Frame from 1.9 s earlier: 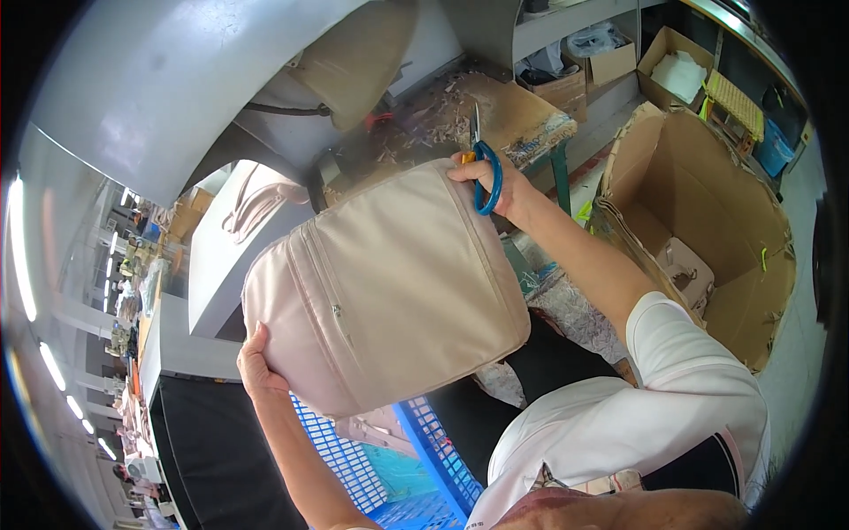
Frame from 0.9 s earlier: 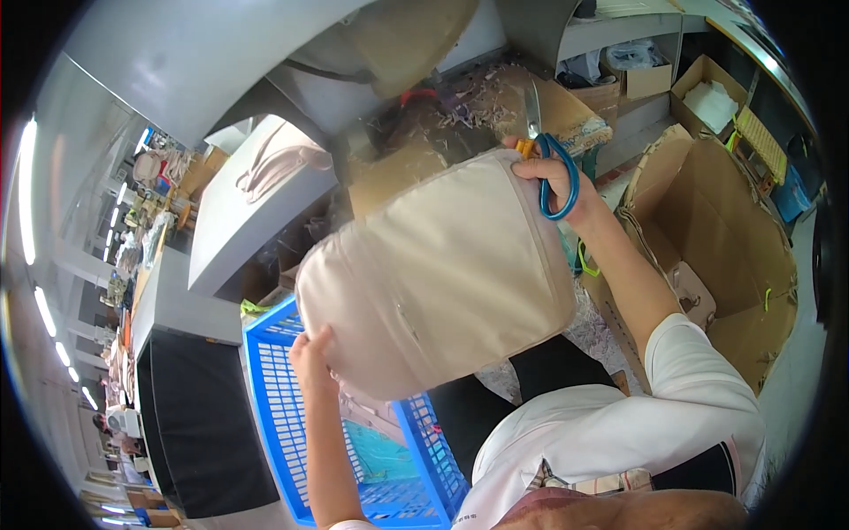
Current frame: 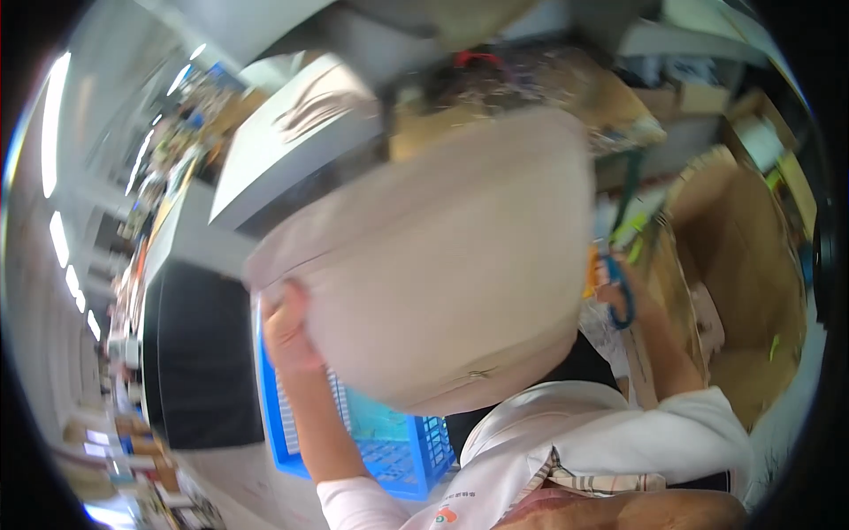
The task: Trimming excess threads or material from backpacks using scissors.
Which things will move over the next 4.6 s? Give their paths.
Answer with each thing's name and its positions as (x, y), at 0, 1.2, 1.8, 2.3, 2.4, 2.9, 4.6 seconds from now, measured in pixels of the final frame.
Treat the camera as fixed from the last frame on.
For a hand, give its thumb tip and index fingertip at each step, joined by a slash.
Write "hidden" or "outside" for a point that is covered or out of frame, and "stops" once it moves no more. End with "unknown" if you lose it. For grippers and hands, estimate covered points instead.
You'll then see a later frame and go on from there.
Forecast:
scissors with blue and orange handles: (609, 265) (595, 132) (590, 104) (578, 89) (578, 86) (599, 94) hidden
pale pink backpack: (431, 262) (492, 218) (481, 203) (480, 197) (480, 195) (492, 200) (777, 252)
left hand: (288, 285)/(300, 251) (355, 216)/(362, 213) (349, 204)/(357, 205) (346, 197)/(354, 198) (347, 196)/(354, 197) (359, 191)/(367, 191) (389, 368)/(385, 365)
right hand: (609, 264)/(595, 237) (586, 170)/(572, 134) (571, 132)/(569, 111) (559, 114)/(557, 99) (560, 113)/(558, 98) (579, 120)/(578, 108) unknown

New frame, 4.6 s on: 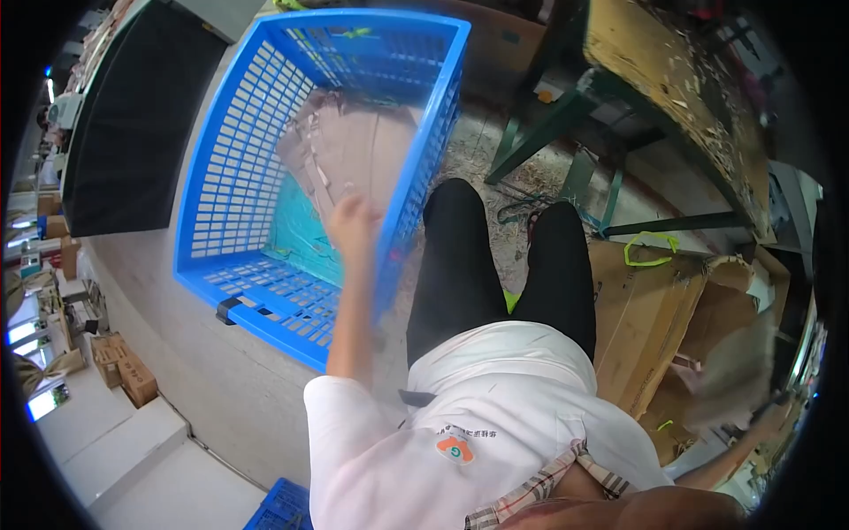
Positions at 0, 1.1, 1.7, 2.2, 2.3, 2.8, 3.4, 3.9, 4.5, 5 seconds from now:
scissors with blue and orange handles: (793, 391) (628, 294) (577, 231) (653, 212) (640, 224) (642, 263) (611, 266) (621, 268) (613, 262) (609, 270)
pale pink backpack: (358, 156) (386, 156) (217, 124) (418, 220) (445, 238) (552, 272) (477, 260) (442, 252) (458, 264) (454, 275)
left hand: (369, 206)/(362, 198) (373, 189)/(378, 196) (177, 200)/(171, 188) (242, 228)/(227, 204) (273, 212)/(267, 196) (460, 141)/(435, 53) (365, 171)/(349, 168) (336, 195)/(317, 194) (342, 231)/(319, 216) (330, 253)/(305, 235)
right hand: (777, 384)/(785, 378) (617, 278)/(634, 269) (566, 240)/(579, 211) (617, 240)/(615, 184) (606, 248)/(609, 204) (608, 285)/(615, 244) (583, 292)/(585, 249) (603, 290)/(601, 241) (592, 316)/(609, 238) (594, 310)/(610, 259)

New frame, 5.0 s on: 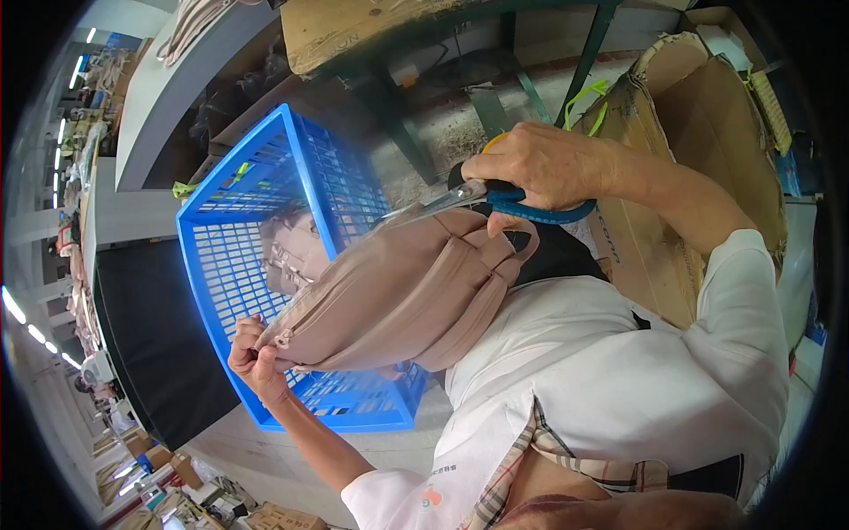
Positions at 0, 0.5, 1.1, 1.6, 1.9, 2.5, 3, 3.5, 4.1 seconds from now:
scissors with blue and orange handles: (488, 193) (480, 200) (497, 215) (497, 219) (497, 181) (480, 217) (461, 225) (435, 233) (439, 239)
pale pink backpack: (401, 297) (400, 301) (410, 311) (409, 318) (409, 312) (406, 321) (403, 326) (396, 329) (394, 334)
left hand: (275, 353)/(267, 349) (280, 365)/(269, 357) (286, 373)/(272, 363) (291, 379)/(274, 367) (295, 385)/(276, 376) (301, 392)/(280, 384) (302, 393)/(281, 384) (302, 392)/(282, 385) (301, 384)/(284, 384)
right hand: (497, 244)/(490, 180) (502, 261)/(483, 187) (515, 271)/(495, 202) (511, 266)/(498, 201) (529, 256)/(479, 172) (517, 270)/(487, 198) (504, 279)/(478, 195) (480, 292)/(455, 208) (459, 277)/(451, 218)

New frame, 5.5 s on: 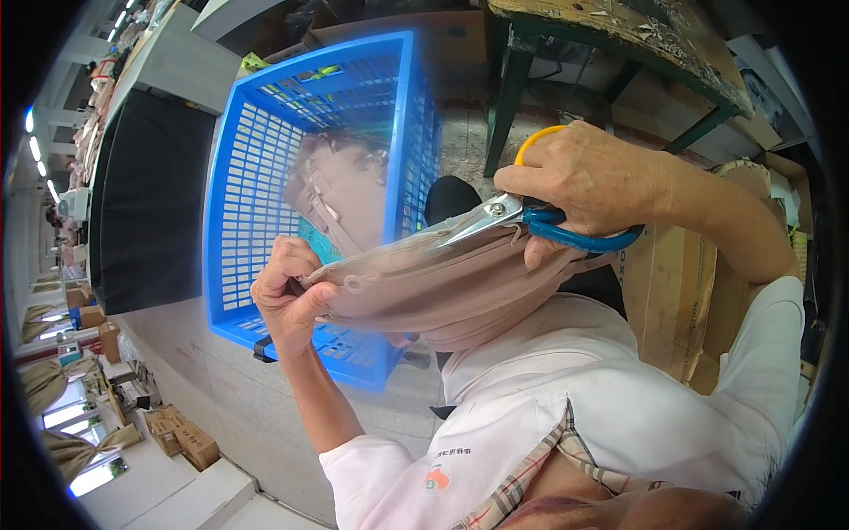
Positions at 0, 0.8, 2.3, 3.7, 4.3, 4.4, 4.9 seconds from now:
scissors with blue and orange handles: (519, 211) (521, 214) (481, 237) (460, 243) (444, 250) (444, 252) (438, 256)
pale pink backpack: hidden (450, 292) (435, 299) (427, 304) stops
right hand: (529, 264)/(537, 196) (534, 261)/(541, 200) (496, 289)/(497, 220) (479, 295)/(478, 220) (455, 297)/(457, 230) (455, 296)/(458, 232) (449, 303)/(447, 238)

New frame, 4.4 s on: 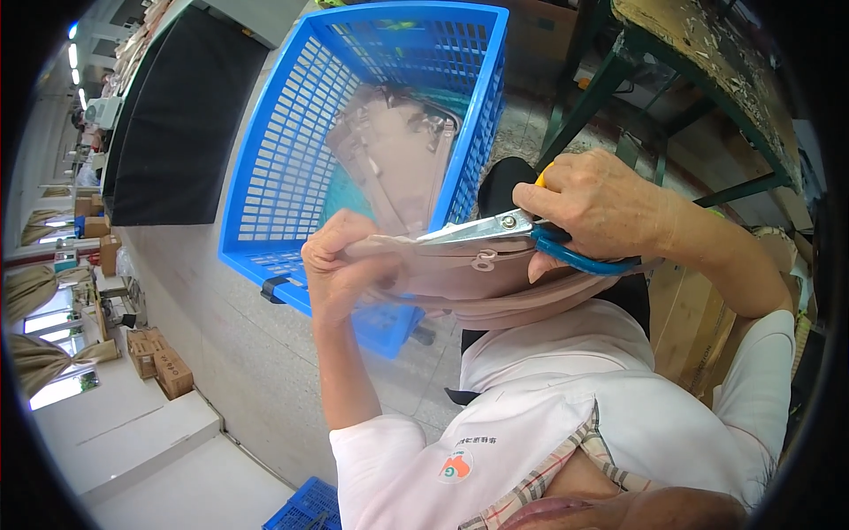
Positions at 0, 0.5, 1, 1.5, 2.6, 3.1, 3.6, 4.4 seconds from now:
scissors with blue and orange handles: (529, 224) (523, 227) (525, 228) (514, 239) (505, 231) (497, 243) (516, 198) (620, 153)
pale pink backpack: (488, 278) (489, 280) (483, 280) (484, 284) (486, 283) (484, 288) (506, 274) (518, 237)
left hand: (389, 266)/(380, 242) (395, 267)/(389, 241) (397, 262)/(370, 224) (402, 269)/(372, 255) (421, 274)/(363, 216) (440, 279)/(376, 204) (420, 268)/(364, 200) (343, 234)/(332, 209)
right hand: (531, 272)/(547, 208) (523, 278)/(535, 212) (526, 279)/(539, 218) (523, 301)/(532, 229) (522, 303)/(516, 223) (507, 300)/(513, 231) (521, 255)/(521, 195) (603, 186)/(598, 150)

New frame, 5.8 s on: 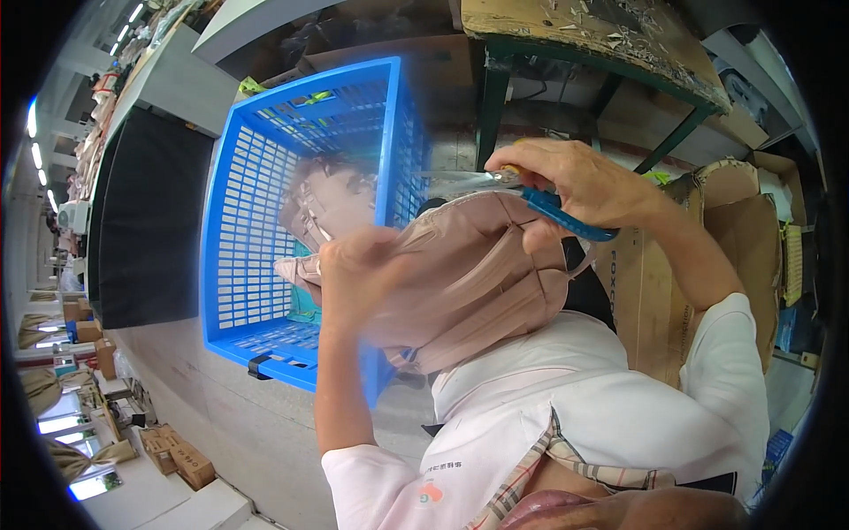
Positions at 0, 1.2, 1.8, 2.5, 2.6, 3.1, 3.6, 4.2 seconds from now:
scissors with blue and orange handles: (520, 187) (550, 182) (541, 193) (601, 148) (597, 152) (564, 139) (570, 162) (599, 193)
pale pink backpack: (448, 281) (459, 285) (464, 285) (285, 236) (300, 221) (475, 202) (505, 230) (466, 243)
left hand: (413, 259)/(397, 248) (421, 272)/(403, 250) (412, 274)/(396, 257) (165, 282)/(156, 246) (169, 277)/(165, 240) (270, 204)/(207, 152) (389, 139)/(369, 108) (291, 187)/(278, 175)
right hand: (522, 240)/(500, 168) (572, 252)/(530, 172) (563, 259)/(529, 198) (604, 191)/(565, 130) (592, 212)/(556, 111) (530, 189)/(517, 136) (551, 215)/(533, 155) (594, 273)/(576, 162)

